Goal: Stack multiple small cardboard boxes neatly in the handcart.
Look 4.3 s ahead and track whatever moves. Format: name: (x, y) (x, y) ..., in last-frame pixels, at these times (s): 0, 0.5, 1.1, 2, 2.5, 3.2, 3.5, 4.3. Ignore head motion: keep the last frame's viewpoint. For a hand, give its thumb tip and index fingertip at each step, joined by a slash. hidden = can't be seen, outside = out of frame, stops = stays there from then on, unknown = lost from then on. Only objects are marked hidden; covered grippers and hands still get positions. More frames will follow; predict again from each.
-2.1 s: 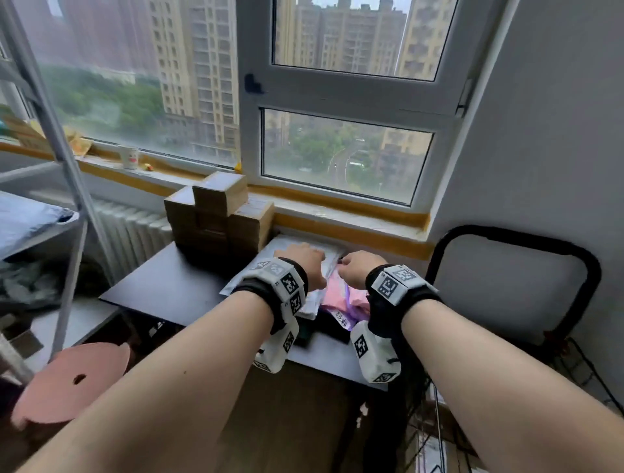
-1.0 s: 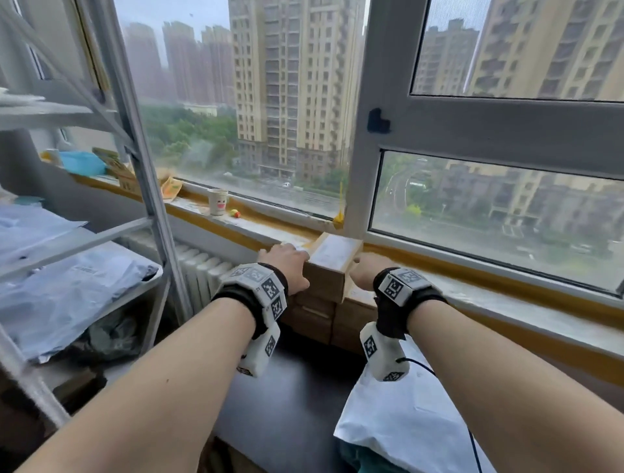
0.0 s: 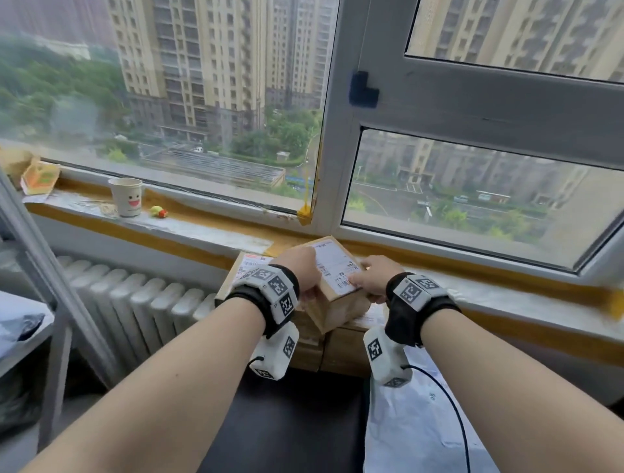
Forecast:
small cardboard box with white label: (334, 281) (331, 282) (335, 279) (386, 243) (573, 346) outside outside outside
left hand: (311, 268)/(312, 269) (311, 259)/(297, 240) (309, 257)/(301, 256) (377, 230)/(350, 222) (575, 340)/(526, 304) outside outside outside
right hand: (349, 278)/(354, 275) (338, 285)/(358, 267) (368, 277)/(378, 247) (409, 248)/(419, 243) (619, 387)/(623, 351) unknown

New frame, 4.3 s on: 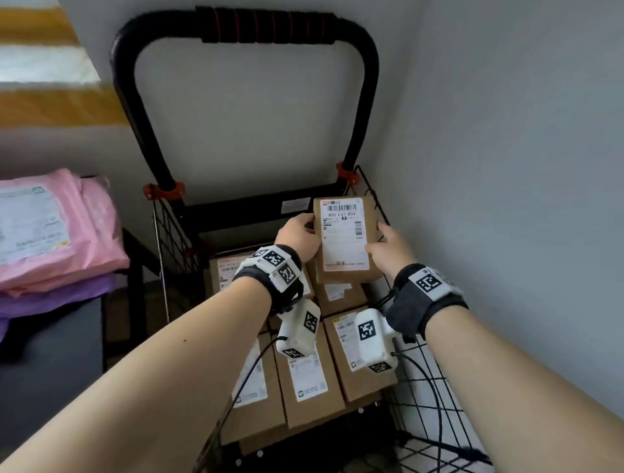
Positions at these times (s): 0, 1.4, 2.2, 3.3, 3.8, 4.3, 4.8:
small cardboard box with white label: (345, 239) (330, 262) (330, 262) (323, 283) hidden hidden hidden
left hand: (327, 229)/(325, 219) (265, 274)/(219, 262) (264, 279)/(215, 265) (225, 270)/(203, 254) outside unknown
right hand: (369, 246)/(365, 222) (328, 264)/(343, 242) (321, 273)/(339, 237) (296, 253)/(289, 226) outside unknown

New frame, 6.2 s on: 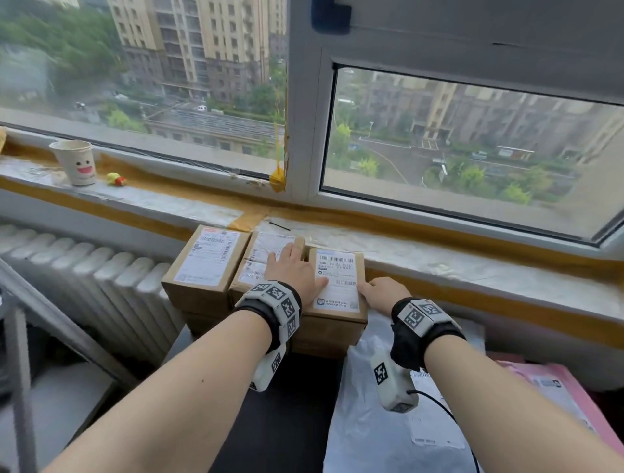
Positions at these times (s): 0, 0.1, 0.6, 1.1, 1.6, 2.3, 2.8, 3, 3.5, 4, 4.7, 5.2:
small cardboard box with blue-marked label: (335, 287) (336, 286) (357, 271) (398, 298) (478, 431) outside outside outside outside outside outside outside
left hand: (325, 274)/(301, 264) (326, 273)/(302, 269) (346, 254)/(320, 251) (381, 276)/(349, 275) (448, 383)/(391, 358) outside outside outside outside outside outside outside
right hand: (358, 280)/(366, 297) (359, 277)/(364, 299) (368, 262)/(369, 271) (409, 283)/(411, 272) (492, 399)/(488, 367) outside outside outside outside outside outside outside

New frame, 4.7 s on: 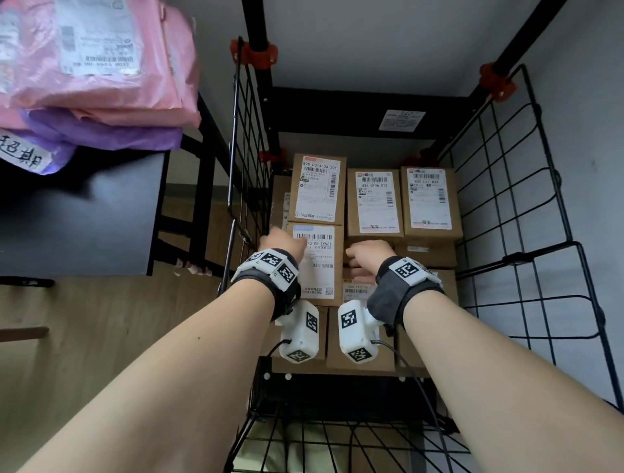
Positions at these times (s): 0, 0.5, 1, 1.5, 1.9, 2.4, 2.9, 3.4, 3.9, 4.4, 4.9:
left hand: (302, 237)/(280, 237) (306, 165)/(276, 147) outside unknown
right hand: (346, 253)/(345, 257) (363, 173)/(353, 163) outside unknown

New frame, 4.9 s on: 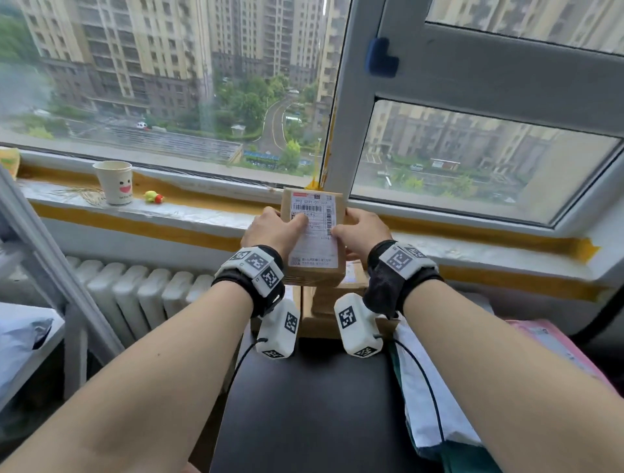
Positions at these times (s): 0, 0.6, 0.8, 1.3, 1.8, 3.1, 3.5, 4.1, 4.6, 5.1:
small cardboard box with red-marked label: (313, 236) outside outside outside outside outside outside outside outside outside
left hand: (302, 212)/(281, 219) (618, 363)/(553, 336) outside outside outside outside outside outside/(621, 455) outside/(618, 453) outside/(622, 450)
right hand: (331, 228)/(327, 212) outside outside outside outside outside outside outside outside outside

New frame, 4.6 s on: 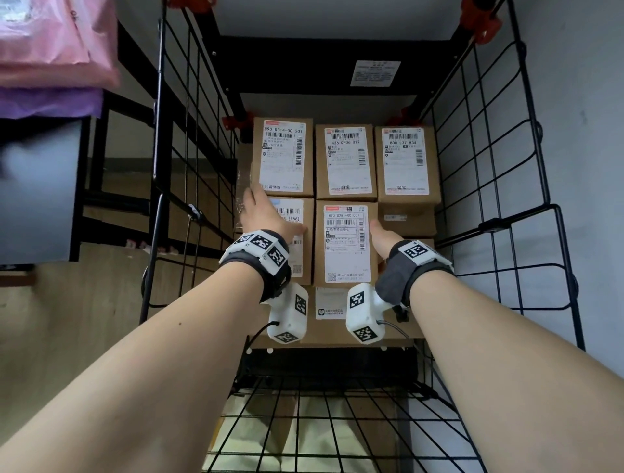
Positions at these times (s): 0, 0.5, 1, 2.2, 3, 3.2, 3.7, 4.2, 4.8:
left hand: (303, 226)/(255, 183) (298, 223)/(252, 178) (289, 154)/(267, 116) unknown
right hand: (375, 219)/(375, 244) (374, 216)/(378, 241) (378, 137)/(375, 118) unknown

